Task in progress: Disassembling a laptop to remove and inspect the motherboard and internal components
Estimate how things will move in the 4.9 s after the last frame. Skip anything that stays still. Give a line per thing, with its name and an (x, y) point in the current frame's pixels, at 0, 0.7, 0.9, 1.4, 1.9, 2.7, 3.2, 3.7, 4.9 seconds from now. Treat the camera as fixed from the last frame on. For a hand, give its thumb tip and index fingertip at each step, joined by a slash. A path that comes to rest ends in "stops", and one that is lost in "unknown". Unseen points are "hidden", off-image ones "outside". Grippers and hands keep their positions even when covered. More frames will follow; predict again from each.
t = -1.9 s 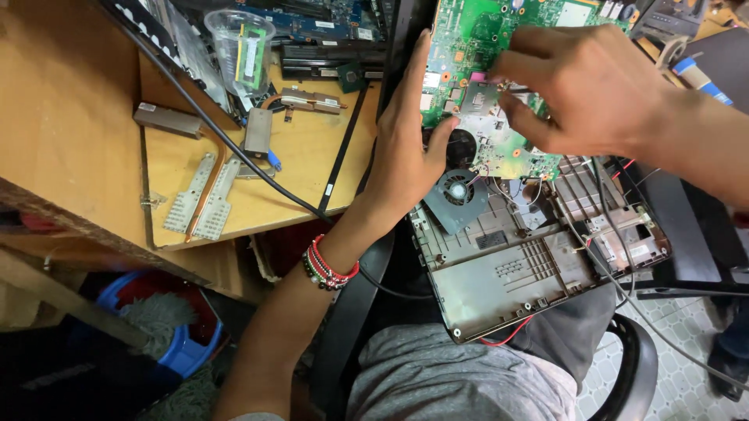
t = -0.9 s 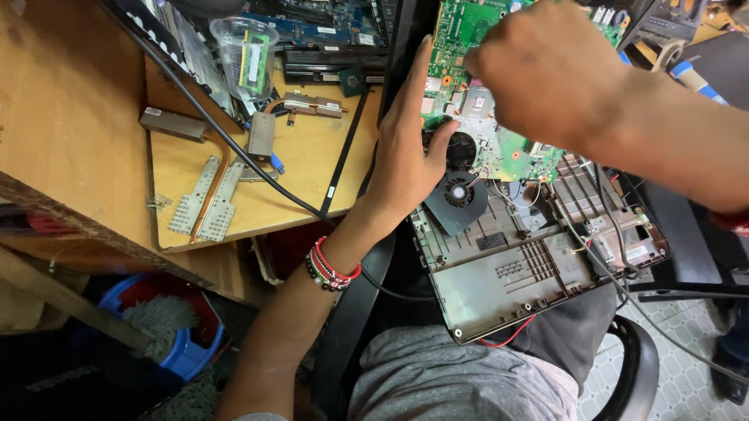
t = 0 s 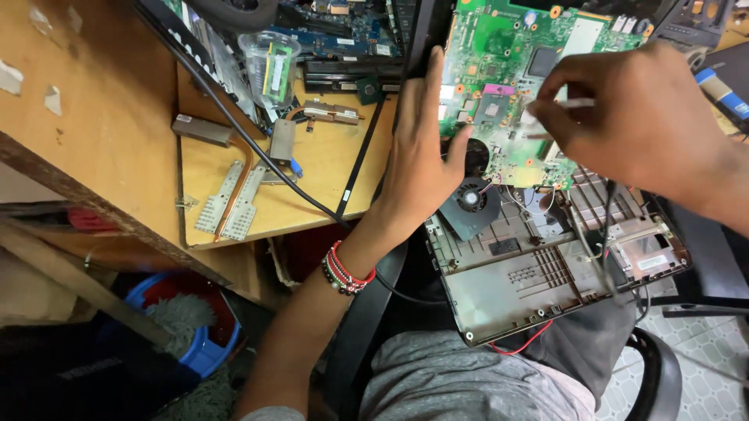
green square CPU chip: (493, 110) (493, 110) (493, 110) (495, 113) (500, 114) (290, 215) (288, 199) stops
metal tweezers: (559, 118) (534, 138) (530, 150) (524, 151) (525, 145) (542, 171) (546, 197) (552, 204) (544, 209)
left hand: (470, 123)/(436, 54) (478, 122)/(490, 90) (480, 122)/(487, 91) (484, 122)/(487, 94) (493, 122)/(491, 96) (300, 235)/(273, 210) (291, 217)/(270, 195) (386, 149)/(385, 115) (368, 111)/(380, 111)
right hand: (540, 106)/(548, 105) (532, 108)/(517, 115) (526, 113)/(507, 112) (518, 114)/(515, 126) (522, 107)/(529, 120) (546, 128)/(532, 138) (536, 148)/(526, 161) (539, 156)/(529, 171) (533, 170)/(524, 183)

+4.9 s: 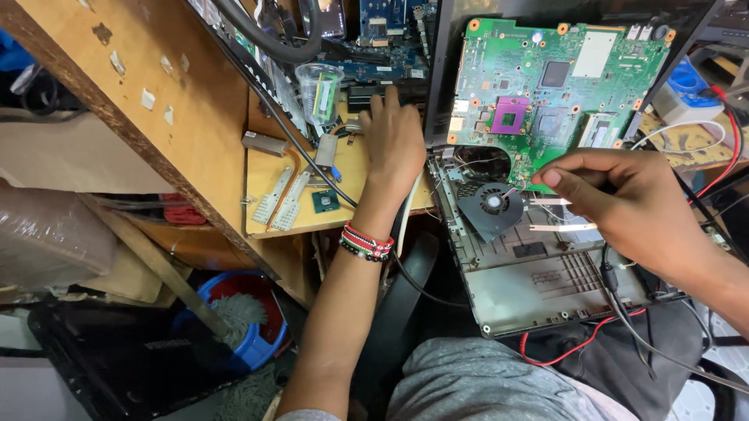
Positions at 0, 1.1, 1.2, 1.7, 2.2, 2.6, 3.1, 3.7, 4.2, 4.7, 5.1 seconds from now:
green square CPU chip: hidden (504, 180) (504, 178) (515, 122) stops
left hand: (401, 130)/(413, 131) (502, 169)/(506, 134) (510, 164)/(509, 132) (481, 120)/(441, 72) (499, 122)/(454, 69) (501, 120)/(460, 79) (498, 120)/(461, 78) (499, 123)/(462, 80) stops
right hand: (546, 178)/(540, 191) (522, 183)/(526, 188) (516, 186)/(520, 194) (527, 132)/(525, 145) (524, 128)/(529, 148) (521, 132)/(526, 143) (522, 130)/(530, 150) (523, 131)/(532, 147) (517, 127)/(531, 134) (519, 122)/(528, 130) (520, 119)/(535, 130)

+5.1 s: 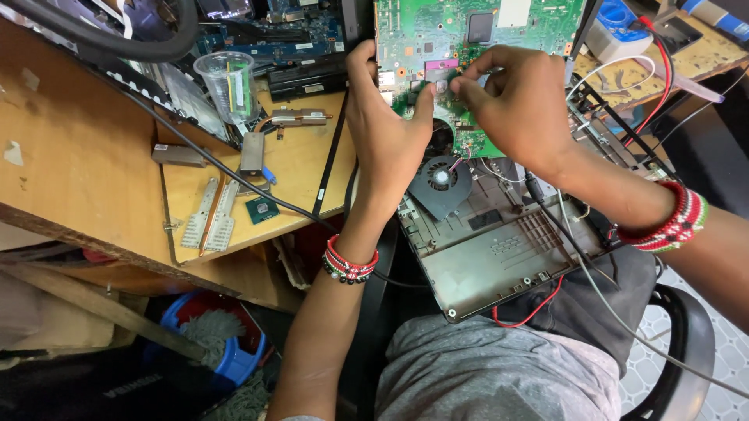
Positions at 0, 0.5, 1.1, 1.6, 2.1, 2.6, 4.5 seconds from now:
metal tweezers: hidden (494, 74) (476, 71) (461, 68) (461, 62) (463, 57) (560, 173)
left hand: (426, 90)/(383, 50) (426, 89)/(377, 48) (424, 94)/(378, 51) (429, 92)/(377, 52) (427, 93)/(378, 53) (427, 93)/(378, 52) (442, 137)/(386, 88)
right hand: (453, 82)/(469, 91) (472, 91)/(473, 45) (506, 68)/(479, 66) (480, 87)/(473, 93) (470, 95)/(454, 72) (484, 79)/(451, 59) (571, 151)/(559, 168)

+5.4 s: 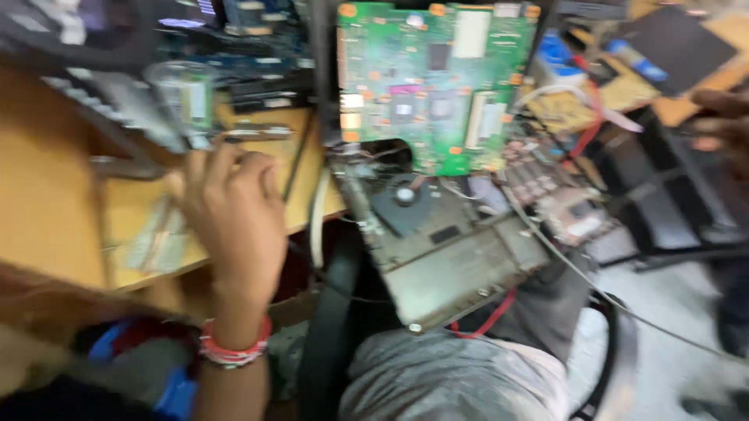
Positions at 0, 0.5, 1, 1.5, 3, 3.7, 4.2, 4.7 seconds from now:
metal tweezers: (362, 173) (275, 165) stops
black power cable with plug: (585, 196) (614, 194) (609, 207) (605, 125) (600, 135) (590, 128) (581, 136) (580, 148)
left hand: (267, 173)/(274, 162) (381, 200)/(370, 169) (584, 183)/(615, 118) (584, 128)/(595, 106) (574, 140)/(584, 132) (581, 133)/(572, 120) (386, 172)/(396, 179) (375, 190)/(395, 183)
right hand: (744, 95)/(698, 97) (607, 112)/(606, 128) (572, 142)/(549, 124) (598, 142)/(616, 112) (595, 128)/(608, 127) (567, 133)/(596, 110) (562, 141)/(590, 115) (569, 163)/(583, 128)

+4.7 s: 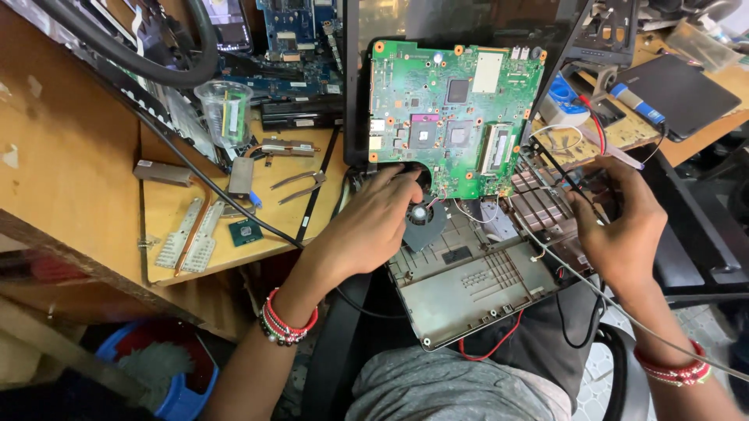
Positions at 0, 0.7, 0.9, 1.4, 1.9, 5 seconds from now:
left hand: (394, 212)/(413, 207) (390, 190)/(406, 195) (387, 192)/(406, 191) (393, 188)/(404, 194) (397, 190)/(406, 192) (408, 202)/(414, 201)
right hand: (577, 198)/(591, 167) (578, 197)/(614, 168) (583, 198)/(621, 167) (599, 205)/(639, 188) (645, 218)/(675, 206) unknown

